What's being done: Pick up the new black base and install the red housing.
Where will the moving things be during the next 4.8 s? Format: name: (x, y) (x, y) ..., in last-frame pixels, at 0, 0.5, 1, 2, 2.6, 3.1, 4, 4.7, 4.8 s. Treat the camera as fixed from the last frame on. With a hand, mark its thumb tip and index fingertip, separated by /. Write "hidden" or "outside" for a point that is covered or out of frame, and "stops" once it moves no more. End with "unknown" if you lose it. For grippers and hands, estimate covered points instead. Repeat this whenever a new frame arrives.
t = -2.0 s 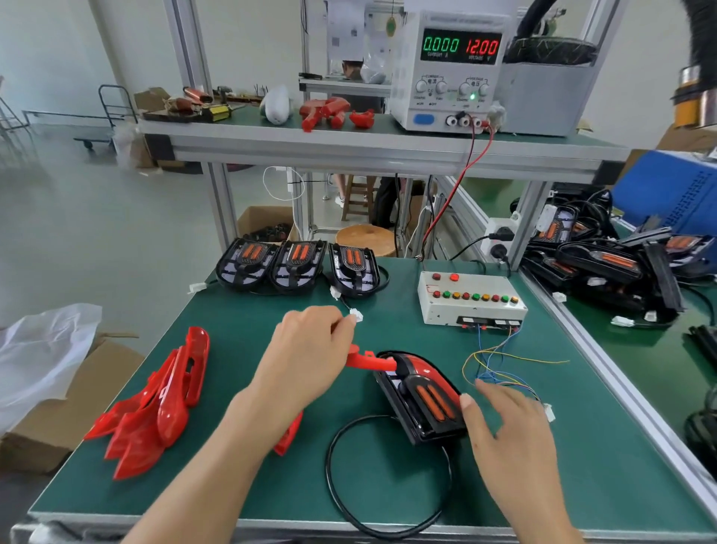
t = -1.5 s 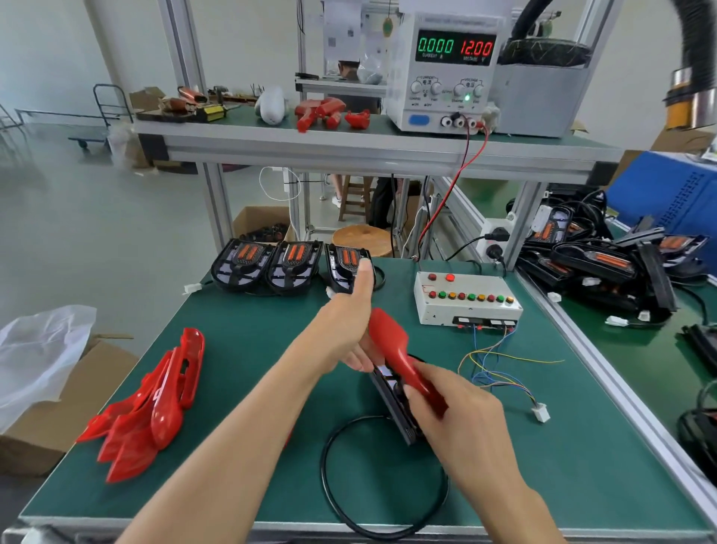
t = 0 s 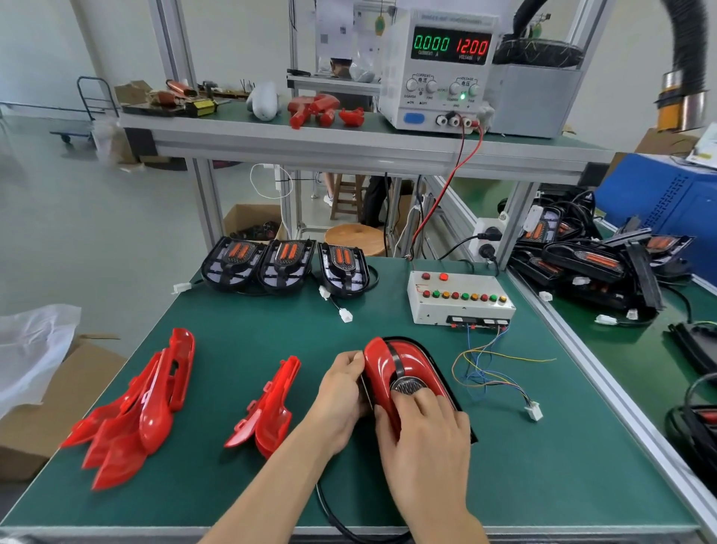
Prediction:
black tail light base with cable: (412, 393) (410, 396) (412, 401) (397, 364) (397, 364) (392, 370) (392, 375) (389, 391) (399, 397)
red plastic housing piece: (380, 379) (380, 385) (379, 394) (367, 372) (366, 368) (361, 374) (361, 383) (362, 392) (372, 394)
left hand: (363, 358)/(376, 364) (368, 355)/(377, 358) (384, 379)/(377, 362) (361, 349)/(354, 337) (339, 336)/(363, 340) (340, 337)/(358, 344) (349, 338)/(361, 343) (352, 334)/(347, 331) (369, 339)/(374, 331)
right hand: (383, 416)/(396, 408) (390, 420)/(397, 417) (387, 431)/(396, 431) (412, 405)/(400, 392) (412, 403)/(401, 396) (401, 410)/(391, 400) (395, 423)/(391, 406) (404, 352)/(411, 354) (379, 328)/(385, 308)

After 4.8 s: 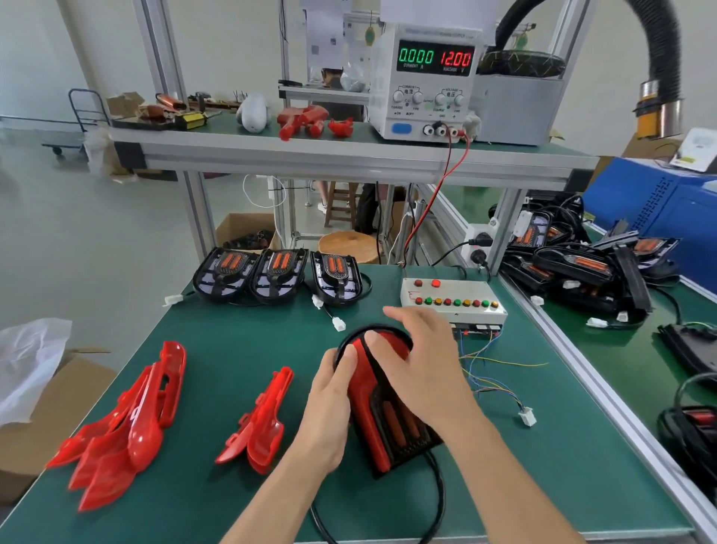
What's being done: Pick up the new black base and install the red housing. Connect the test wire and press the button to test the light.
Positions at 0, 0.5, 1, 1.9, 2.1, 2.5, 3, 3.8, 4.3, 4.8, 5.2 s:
black tail light base with cable: (392, 406) (406, 416) (408, 418) (412, 400) (417, 395) (419, 392) (420, 391) (394, 376) (389, 370) (379, 378) (390, 386)
red plastic housing piece: (364, 404) (374, 416) (377, 418) (383, 377) (389, 377) (391, 378) (391, 379) (366, 370) (361, 366) (354, 371) (365, 377)
left hand: (360, 348)/(366, 340) (377, 356)/(386, 356) (381, 354)/(390, 357) (386, 379)/(392, 383) (392, 396)/(397, 373) (393, 398)/(396, 381) (397, 417)/(394, 367) (374, 406)/(362, 370) (366, 404)/(359, 369) (358, 400)/(351, 375) (368, 400)/(363, 383)
right hand: (370, 337)/(376, 317) (372, 354)/(368, 352) (376, 353)/(376, 353) (399, 332)/(399, 330) (408, 326)/(407, 325) (410, 323)/(409, 321) (415, 320)/(413, 323) (456, 321)/(444, 330) (401, 430)/(402, 422) (500, 429)/(485, 417) (523, 416)/(514, 393)

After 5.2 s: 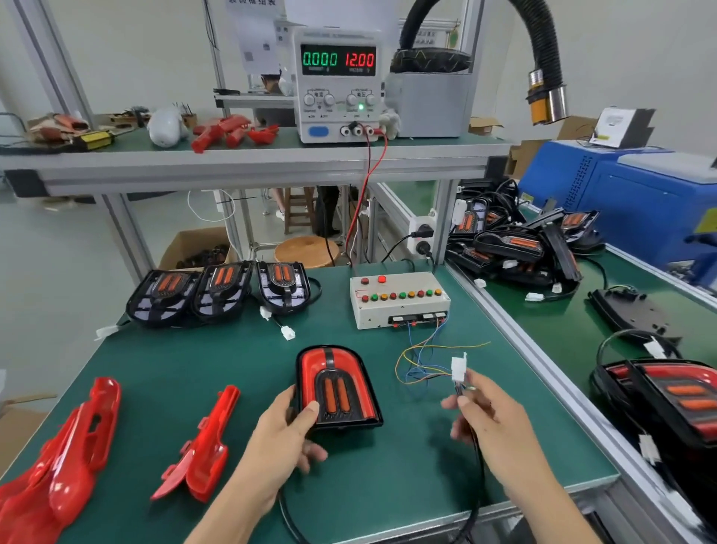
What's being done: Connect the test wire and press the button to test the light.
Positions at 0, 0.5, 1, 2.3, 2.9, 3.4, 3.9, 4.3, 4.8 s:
red plastic housing piece: (309, 384) (314, 372) (314, 372) (314, 372) (314, 372) (314, 372) (314, 372) (314, 372) (300, 371)
colored test wires with white connector: (423, 365) (426, 358) (425, 356) (417, 348) (412, 339) (405, 345) (409, 354) (413, 344) (413, 344)
left hand: (313, 406)/(309, 390) (450, 386)/(449, 399) (470, 379)/(472, 395) (452, 363)/(463, 373) (447, 368)/(457, 363) (439, 376)/(451, 372) (435, 406)/(440, 399) (326, 354)/(321, 346) (283, 391)/(294, 415)
right hand: (461, 397)/(451, 377) (492, 376)/(482, 406) (491, 380)/(478, 391) (457, 387)/(449, 375) (449, 373)/(438, 382) (443, 380)/(431, 385) (445, 400)/(453, 393) (402, 389)/(395, 409) (364, 389)/(354, 400)

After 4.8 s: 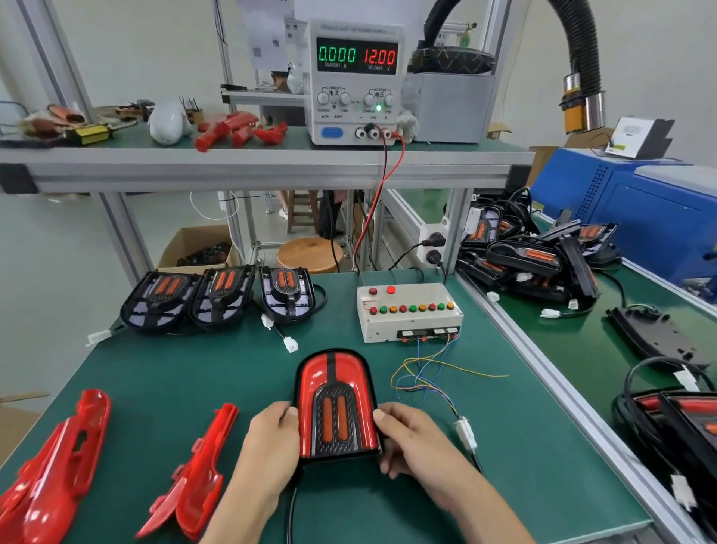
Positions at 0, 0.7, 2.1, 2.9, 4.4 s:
black tail light base with cable: (335, 407) (378, 381) (391, 373) stops
red plastic housing piece: (307, 402) (355, 363) (369, 356) stops
left hand: (285, 413)/(297, 440) (339, 310)/(367, 301) (362, 322)/(380, 305) (372, 330)/(397, 306) (417, 300)/(442, 307)
right hand: (373, 415)/(362, 426) (406, 417)/(397, 404) (417, 407)/(406, 394) stops

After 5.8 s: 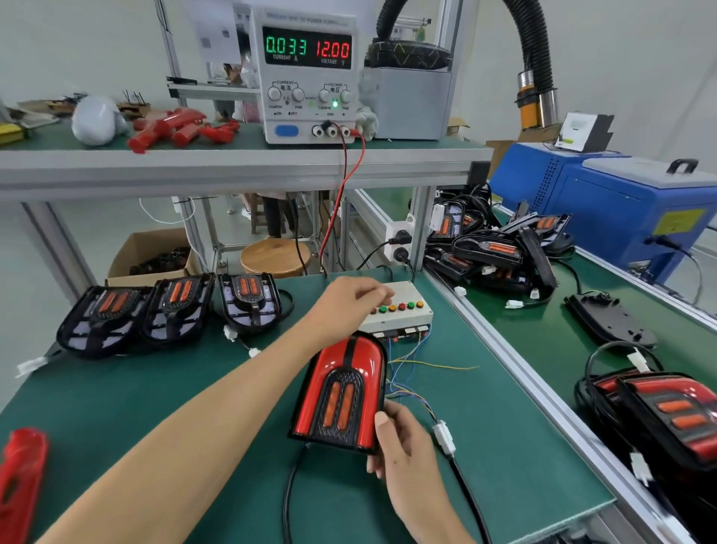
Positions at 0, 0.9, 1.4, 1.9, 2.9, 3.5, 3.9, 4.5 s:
black tail light base with cable: (341, 395) (335, 420) (318, 421) (318, 421) (318, 421) (318, 421) (318, 421) (312, 418)
red plastic housing piece: (314, 385) (299, 406) (290, 418) stops
left hand: (381, 291)/(395, 296) (343, 408)/(363, 418) (417, 443)/(431, 442) (433, 408)/(459, 421) (440, 423)/(459, 436) (416, 419)/(460, 427) (413, 466)/(425, 494) (277, 404)/(268, 446)
right hand: (375, 417)/(364, 411) (365, 416)/(366, 460) (435, 428)/(456, 446) (435, 425)/(440, 430) (432, 432)/(445, 460) (431, 441)/(445, 463) (395, 383)/(400, 386) (301, 472)/(331, 496)

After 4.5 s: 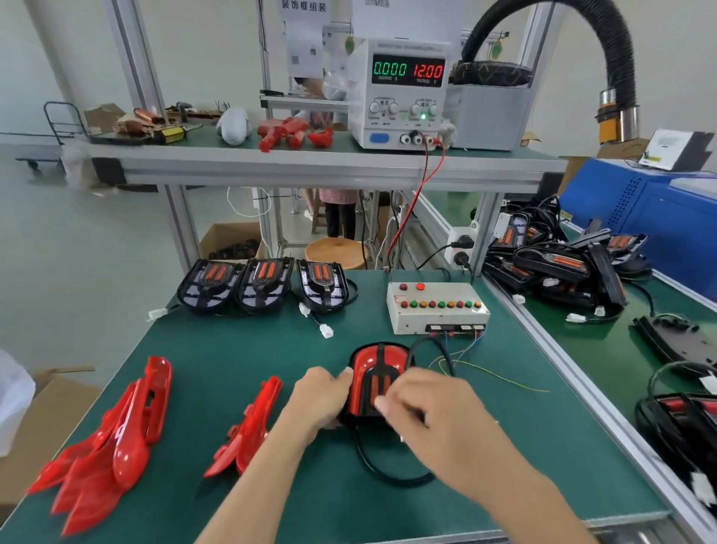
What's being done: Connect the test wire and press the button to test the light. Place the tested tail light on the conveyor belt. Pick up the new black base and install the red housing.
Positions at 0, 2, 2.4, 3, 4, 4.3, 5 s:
black tail light base with cable: (378, 381) hidden (501, 370) (613, 396) outside outside outside
red plastic housing piece: (358, 379) hidden (458, 347) (565, 368) outside outside outside
right hand: (380, 403)/(401, 429) (567, 403)/(603, 401) (617, 399)/(596, 397) outside/(672, 394) outside outside outside

